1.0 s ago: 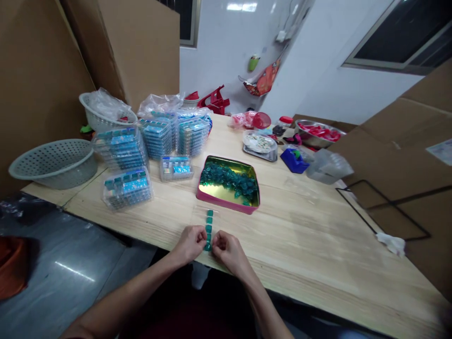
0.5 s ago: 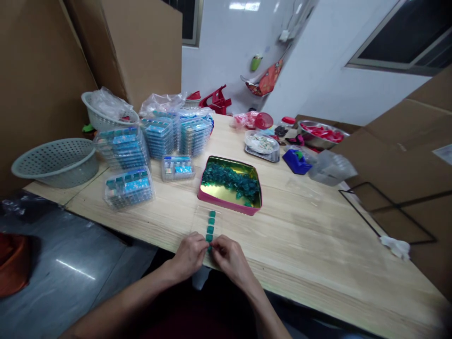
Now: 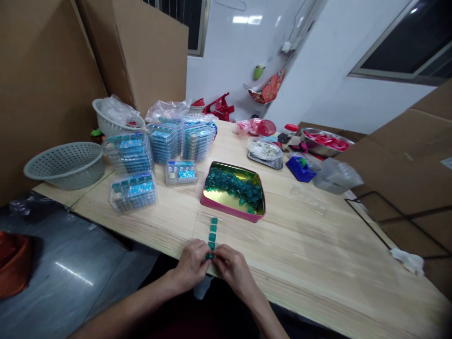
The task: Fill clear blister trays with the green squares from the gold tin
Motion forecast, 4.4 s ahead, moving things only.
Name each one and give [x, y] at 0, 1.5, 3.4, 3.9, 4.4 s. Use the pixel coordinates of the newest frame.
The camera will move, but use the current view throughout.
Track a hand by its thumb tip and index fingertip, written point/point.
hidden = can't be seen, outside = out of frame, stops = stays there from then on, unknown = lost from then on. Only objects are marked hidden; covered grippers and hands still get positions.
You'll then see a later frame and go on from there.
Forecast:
clear blister tray: [208, 238] [193, 240] [125, 183] hidden hidden
green square: [210, 255] [176, 238] hidden hidden hidden
left hand: [209, 261]/[211, 261] [171, 240]/[180, 234] [143, 194]/[139, 172] unknown
right hand: [216, 258]/[210, 261] [221, 242]/[213, 233] [155, 181]/[161, 181] [328, 242]/[336, 235] [309, 251]/[306, 252]

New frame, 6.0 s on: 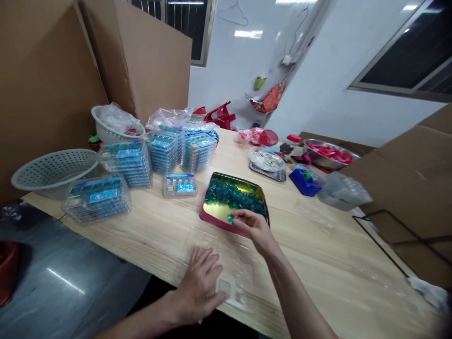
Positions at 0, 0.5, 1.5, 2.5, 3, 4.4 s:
green square: [230, 218] [213, 234] [215, 240] [209, 236] [204, 231] [207, 232]
left hand: [225, 292]/[225, 268] [213, 238]/[211, 236] [212, 244]/[211, 242] [201, 233]/[207, 232] [208, 232]/[207, 233] [201, 241]/[206, 240]
right hand: [232, 218]/[231, 215] [212, 239]/[216, 234] [210, 246]/[219, 242] [216, 237]/[207, 238] [251, 218]/[242, 216] [211, 240]/[209, 242]

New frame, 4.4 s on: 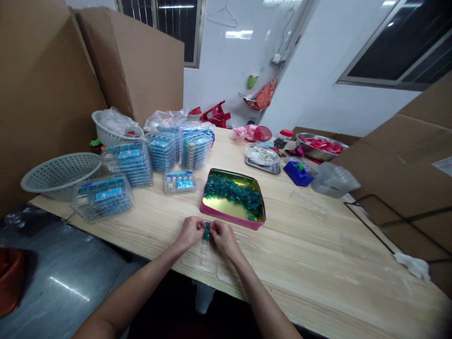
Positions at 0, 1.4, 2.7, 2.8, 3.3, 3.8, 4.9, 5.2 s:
green square: hidden [223, 240] [209, 239] [210, 239] [203, 234] stops
green square: hidden hidden hidden hidden hidden [218, 229] [205, 242] [205, 242]
left hand: [203, 232]/[207, 231] [204, 234]/[213, 231] [205, 238]/[208, 241] [205, 237]/[207, 241] [202, 228]/[203, 234] [219, 229]/[219, 225] [199, 242]/[203, 239] [198, 241]/[204, 240]
right hand: [212, 230]/[210, 232] [224, 241]/[226, 237] [221, 232]/[215, 233] [237, 218]/[231, 217] [252, 214]/[247, 211] [220, 230]/[221, 226] [208, 243]/[210, 239] [213, 244]/[206, 243]

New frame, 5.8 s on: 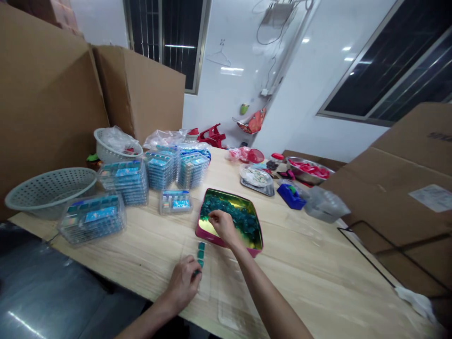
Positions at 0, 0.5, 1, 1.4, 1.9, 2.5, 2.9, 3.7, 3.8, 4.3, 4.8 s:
clear blister tray: [194, 269] [191, 269] [191, 269] [191, 269] [191, 269] [190, 267] [191, 268] [172, 289] [170, 292] [166, 288] [176, 197]
green square: [201, 246] [201, 246] [201, 246] [201, 246] [201, 246] [201, 246] [201, 246] [192, 261] [191, 263] [183, 274] [190, 190]
green square: [201, 254] [201, 254] [201, 254] [201, 254] [201, 254] [201, 254] [201, 254] [181, 274] [179, 279] [178, 279] [184, 191]
green square: [200, 263] [200, 263] [200, 263] [200, 263] [200, 263] [200, 263] [200, 263] [174, 287] [172, 290] [167, 286] [177, 192]
green square: [197, 272] [194, 273] [194, 273] [194, 273] [194, 273] [194, 273] [194, 273] [169, 298] [166, 302] [161, 293] [170, 193]
green square: hidden [212, 223] [211, 219] [205, 256] [198, 276] [192, 284] [194, 286] [163, 311] [163, 294] [163, 232] [163, 194]
left hand: [198, 273]/[202, 277] [195, 252]/[198, 258] [195, 250]/[197, 255] [205, 257]/[203, 254] [200, 273]/[196, 272] [186, 278]/[192, 279] [190, 277]/[194, 277] [159, 325]/[166, 320] [156, 325]/[166, 316] [143, 312]/[157, 297] [161, 195]/[160, 192]
right hand: [212, 220]/[208, 219] [216, 219]/[211, 217] [213, 224]/[211, 221] [205, 262]/[209, 253] [201, 278]/[202, 273] [200, 285]/[197, 288] [202, 281]/[197, 287] [188, 283]/[180, 264] [183, 289]/[176, 267] [188, 297]/[179, 270] [188, 188]/[189, 188]

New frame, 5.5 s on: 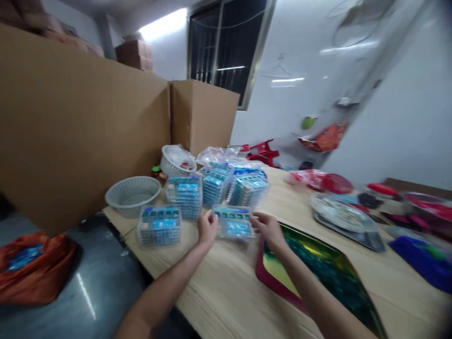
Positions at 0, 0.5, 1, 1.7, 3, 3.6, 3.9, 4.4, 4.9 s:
clear blister tray: [234, 223] [159, 216] hidden hidden [163, 221] stops
green square: [246, 218] [175, 206] hidden hidden hidden hidden hidden hidden hidden
green square: [239, 217] [167, 207] hidden hidden hidden hidden hidden hidden hidden
green square: [232, 216] [160, 208] hidden hidden hidden hidden hidden hidden hidden
green square: [225, 216] [151, 209] hidden hidden hidden hidden hidden hidden hidden
green square: [218, 215] [142, 209] hidden hidden hidden hidden hidden hidden hidden
green square: hidden hidden hidden hidden [319, 325] [303, 324] [291, 322] [294, 326] [298, 326]
left hand: [216, 216]/[218, 214] [141, 212]/[140, 207] [252, 316]/[261, 297] outside [309, 324]/[309, 318] [290, 315]/[291, 311] [278, 311]/[287, 317] [287, 319]/[292, 329] [295, 304]/[296, 302]
right hand: [249, 216]/[248, 216] [179, 212]/[176, 211] [283, 315]/[279, 304] outside [318, 329]/[317, 325] [302, 325]/[306, 324] [301, 327]/[291, 323] [324, 295]/[310, 290] [309, 299]/[308, 294]

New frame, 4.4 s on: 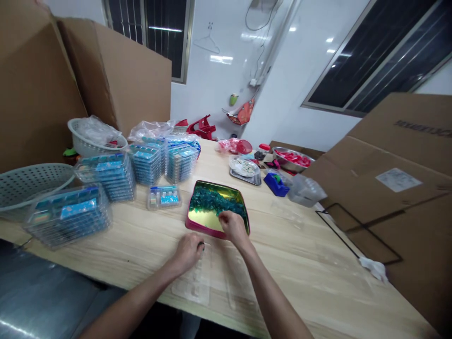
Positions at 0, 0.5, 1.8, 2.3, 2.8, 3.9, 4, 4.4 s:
green square: hidden [211, 225] [200, 253] [194, 252] stops
green square: hidden hidden hidden [222, 211] [205, 242] [197, 252] [197, 251] [195, 255]
left hand: [200, 245]/[203, 250] [200, 233]/[202, 231] [196, 254]/[200, 255] [194, 246]/[197, 248] [202, 245]/[204, 242] [199, 254]/[196, 248] stops
right hand: [221, 220]/[216, 220] [210, 226]/[211, 223] [215, 228]/[211, 230] [220, 211]/[219, 209] [204, 245]/[205, 239] [198, 251]/[199, 252] [198, 252]/[199, 252] [197, 255]/[204, 253]

